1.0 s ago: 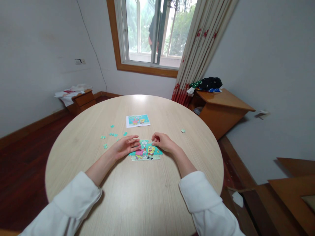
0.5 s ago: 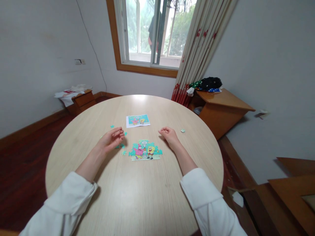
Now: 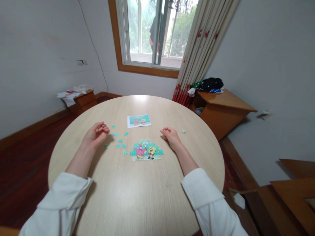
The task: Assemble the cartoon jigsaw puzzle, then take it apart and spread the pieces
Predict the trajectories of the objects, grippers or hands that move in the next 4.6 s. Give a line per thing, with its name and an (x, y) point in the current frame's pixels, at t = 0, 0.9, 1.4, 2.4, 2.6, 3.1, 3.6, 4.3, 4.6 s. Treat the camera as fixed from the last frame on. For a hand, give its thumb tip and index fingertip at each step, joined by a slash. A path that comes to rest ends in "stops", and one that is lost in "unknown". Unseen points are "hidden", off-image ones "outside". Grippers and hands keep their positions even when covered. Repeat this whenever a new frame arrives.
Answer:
left hand: (106, 123)/(97, 127) (99, 126)/(90, 129) (98, 126)/(89, 129) (99, 126)/(92, 128) (101, 126)/(95, 128) (107, 131)/(104, 132) unknown

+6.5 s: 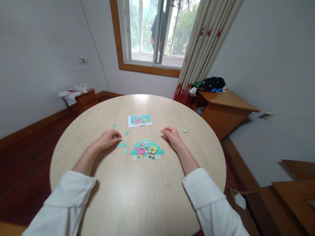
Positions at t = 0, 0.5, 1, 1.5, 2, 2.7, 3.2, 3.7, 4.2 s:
turquoise jigsaw piece: (121, 140) (121, 139) (129, 134) (141, 142) (145, 142) (159, 142) stops
left hand: (121, 139)/(121, 140) (122, 140)/(120, 139) (130, 134)/(127, 134) (142, 143)/(138, 142) (142, 142)/(138, 140) (143, 146)/(142, 146) (146, 153)/(147, 149) stops
right hand: (160, 130)/(164, 131) (161, 131)/(164, 132) (158, 130)/(161, 131) (142, 143)/(140, 141) (145, 143)/(145, 140) (158, 139)/(160, 141) (158, 142)/(159, 142) stops

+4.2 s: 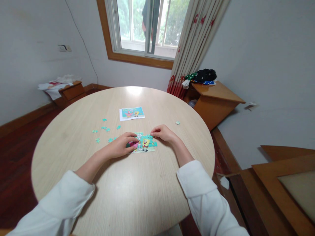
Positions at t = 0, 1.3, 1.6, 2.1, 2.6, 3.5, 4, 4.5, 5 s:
left hand: (138, 146)/(141, 143) (138, 146)/(141, 142) (138, 146)/(141, 143) (138, 146)/(141, 142) (138, 146)/(140, 142) (138, 149)/(143, 141) (145, 150)/(148, 141) (151, 150)/(152, 142) (151, 149)/(152, 141)

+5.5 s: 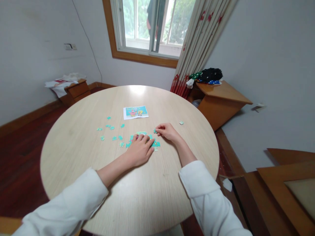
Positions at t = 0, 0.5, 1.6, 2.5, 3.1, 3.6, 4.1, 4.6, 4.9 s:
turquoise jigsaw piece: (156, 132) (151, 132) (144, 132) (127, 130) (126, 140) (126, 140) (127, 140) (127, 134) (132, 133)
left hand: (153, 148)/(154, 141) (148, 138)/(149, 138) (141, 134)/(144, 131) (127, 131)/(128, 130) (124, 141)/(127, 141) (126, 139)/(127, 141) (128, 139)/(127, 140) (127, 133)/(128, 132) (131, 133)/(131, 132)
right hand: (154, 131)/(155, 131) (151, 130)/(152, 130) (143, 134)/(146, 135) (143, 132)/(144, 134) (143, 132)/(145, 134) (143, 132)/(145, 134) (143, 132)/(145, 134) (146, 128)/(146, 130) (145, 128)/(146, 129)

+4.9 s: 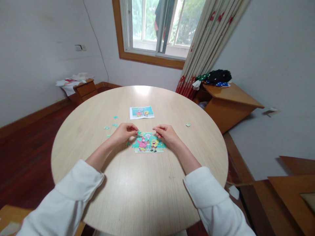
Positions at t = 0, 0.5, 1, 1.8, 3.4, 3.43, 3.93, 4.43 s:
turquoise jigsaw piece: (139, 133) (147, 137) (161, 134) (160, 137) stops
left hand: (139, 133)/(138, 132) (148, 138)/(144, 137) (145, 131)/(143, 134) (145, 132)/(144, 134) (146, 133)/(145, 135) (146, 133)/(145, 135) (123, 118)/(122, 121) (114, 125)/(114, 123)
right hand: (153, 129)/(153, 130) (148, 137)/(147, 136) (160, 133)/(159, 133) (159, 137)/(159, 137) (160, 137)/(159, 137) (160, 137)/(159, 137) (161, 134)/(161, 133) (163, 133)/(163, 132)

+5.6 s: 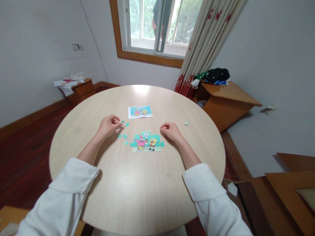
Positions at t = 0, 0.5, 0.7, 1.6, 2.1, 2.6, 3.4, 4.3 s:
turquoise jigsaw piece: (122, 122) (132, 124) (136, 126) (142, 132) (148, 128) (147, 132) (159, 130) (158, 132)
left hand: (124, 124)/(120, 123) (133, 126)/(132, 123) (136, 128)/(136, 125) (144, 134)/(141, 131) (137, 125)/(136, 126) (137, 126)/(136, 126) (135, 126)/(134, 126) (137, 128)/(135, 128)
right hand: (161, 130)/(160, 130) (161, 130)/(160, 129) (161, 130)/(159, 128) (143, 132)/(141, 132) (148, 129)/(146, 128) (147, 132)/(145, 130) (160, 128)/(158, 128) (158, 131)/(156, 131)

